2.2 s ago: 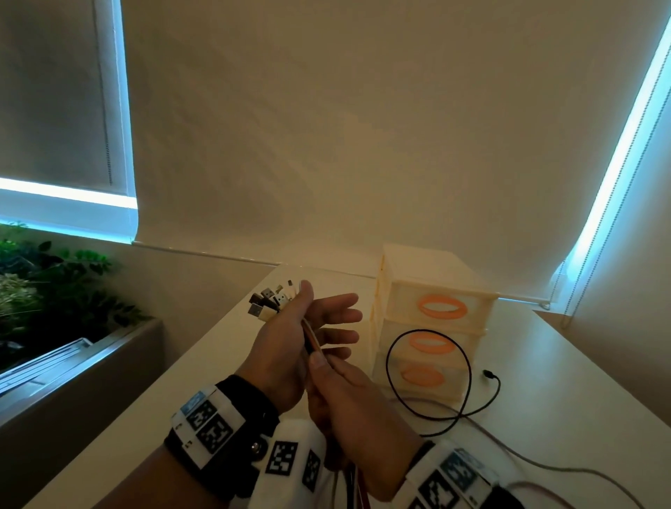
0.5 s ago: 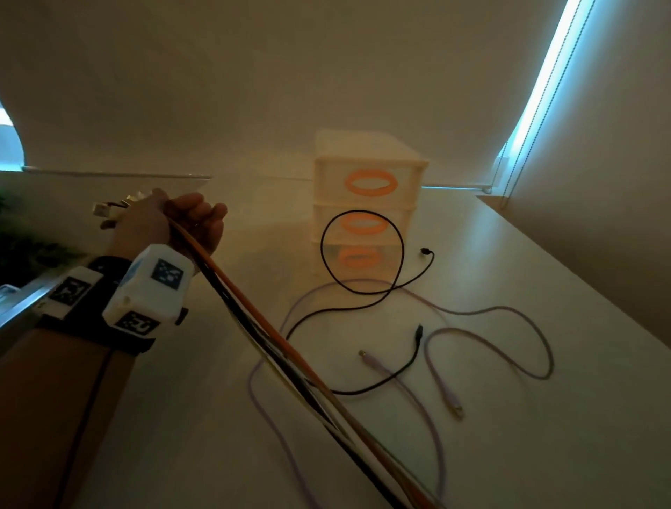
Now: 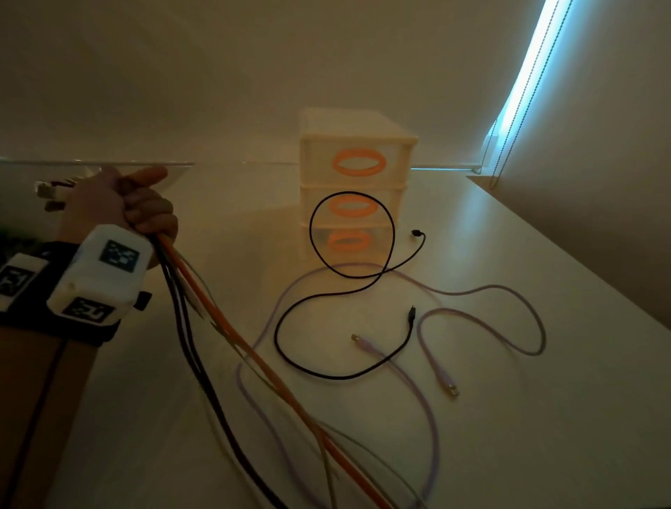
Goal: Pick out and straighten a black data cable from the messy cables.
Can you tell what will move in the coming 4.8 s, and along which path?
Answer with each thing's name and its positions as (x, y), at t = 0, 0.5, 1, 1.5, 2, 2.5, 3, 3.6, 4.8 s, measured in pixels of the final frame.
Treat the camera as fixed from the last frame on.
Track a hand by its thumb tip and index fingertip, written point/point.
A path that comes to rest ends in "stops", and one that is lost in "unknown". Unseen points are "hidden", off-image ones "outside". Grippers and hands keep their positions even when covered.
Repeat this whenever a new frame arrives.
bundle of multicolored data cables: hidden hidden (200, 294) (203, 281) (218, 280) (225, 282) (228, 261) (227, 264) (244, 269)
black data cable: (362, 289) (362, 289) (354, 288) (348, 284) (319, 259) (270, 281) (291, 252) (313, 220) (295, 241)

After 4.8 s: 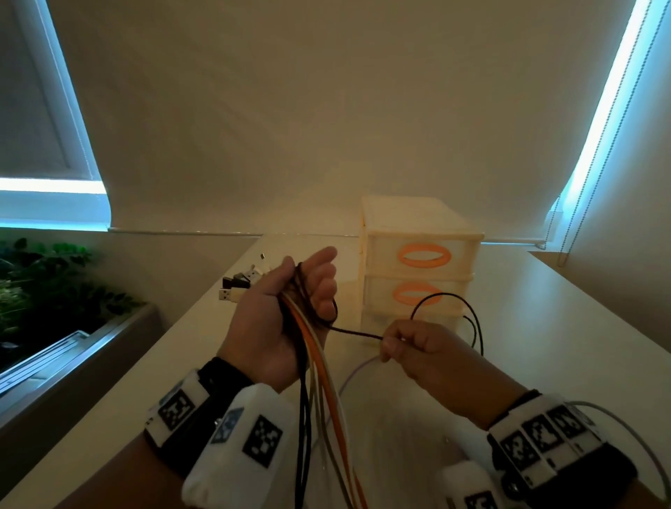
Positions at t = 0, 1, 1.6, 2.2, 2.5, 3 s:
bundle of multicolored data cables: (312, 362) (316, 392) (304, 367) (335, 379) (308, 369) (305, 359)
black data cable: (362, 335) (372, 330) (348, 337) (349, 324) (324, 319) (330, 317)
left hand: (294, 255)/(337, 252) (303, 274)/(344, 279) (287, 259)/(328, 260) (346, 292)/(377, 311) (285, 261)/(327, 261) (299, 254)/(341, 263)
right hand: (386, 340)/(385, 363) (311, 347)/(319, 364) (367, 341)/(369, 362) (358, 292)/(358, 305) (348, 333)/(352, 354) (391, 323)/(397, 342)

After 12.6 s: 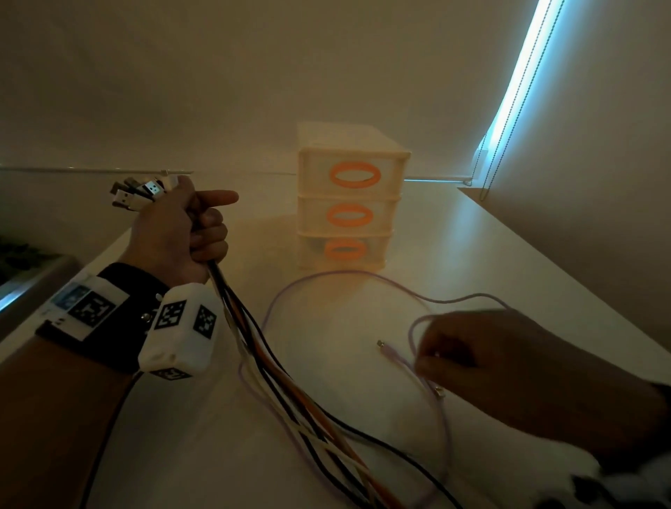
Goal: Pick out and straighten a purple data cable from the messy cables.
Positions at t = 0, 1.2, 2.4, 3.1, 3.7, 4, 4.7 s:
bundle of multicolored data cables: hidden (264, 289) (259, 292) (254, 281) (273, 298) (268, 293) (257, 282)
black data cable: hidden (293, 324) (284, 350) (296, 315) (296, 335) (302, 331) (290, 325)
purple data cable: (351, 272) (294, 292) (342, 324) (306, 276) (309, 285) (276, 248) (297, 276)

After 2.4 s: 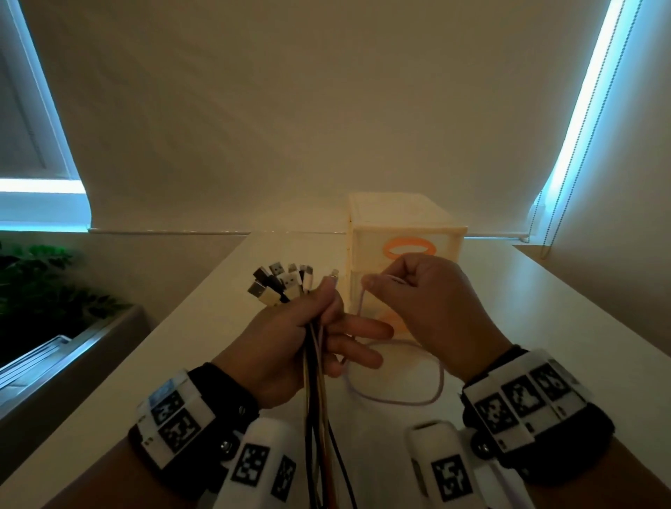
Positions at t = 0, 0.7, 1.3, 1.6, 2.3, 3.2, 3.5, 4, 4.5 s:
bundle of multicolored data cables: (315, 383) (308, 366) (329, 395) (322, 382) (312, 371) (298, 367) (320, 377) (313, 376) (291, 365)
black data cable: (340, 457) (351, 408) (354, 442) (358, 430) (345, 423) (328, 409) (349, 431) (344, 426) (335, 420)
purple data cable: (393, 401) (354, 343) (358, 354) (325, 313) (344, 342) (315, 323) (337, 332) (322, 299) (314, 307)
left hand: (331, 274)/(323, 322) (280, 254)/(289, 287) (361, 297)/(357, 348) (306, 264)/(351, 294) (309, 263)/(303, 303) (265, 249)/(275, 284) (317, 265)/(312, 307) (287, 255)/(300, 294) (254, 242)/(264, 277)
right hand: (367, 272)/(385, 291) (378, 354)/(381, 378) (372, 292)/(398, 306) (346, 335)/(345, 343) (402, 319)/(406, 342) (383, 341)/(385, 356) (395, 315)/(413, 343) (331, 321)/(320, 313) (363, 335)/(367, 357)

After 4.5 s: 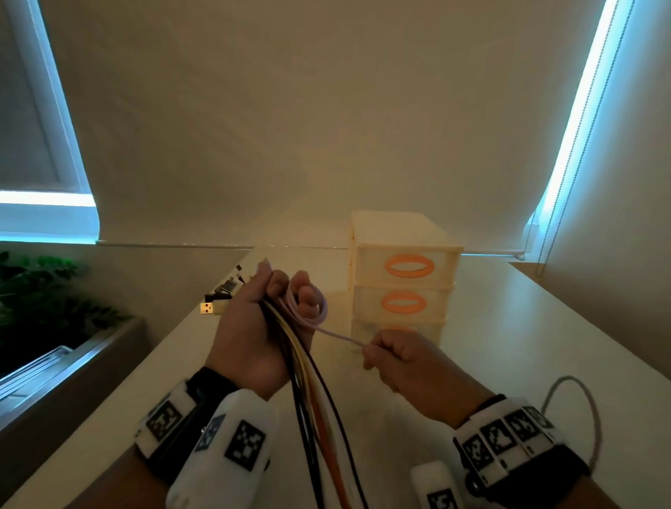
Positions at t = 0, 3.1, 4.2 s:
bundle of multicolored data cables: (300, 373) (297, 355) hidden
purple data cable: (317, 320) (325, 388) hidden
left hand: (267, 258)/(276, 290) (273, 254)/(309, 278) unknown
right hand: (366, 346)/(370, 368) (280, 288)/(279, 309) unknown

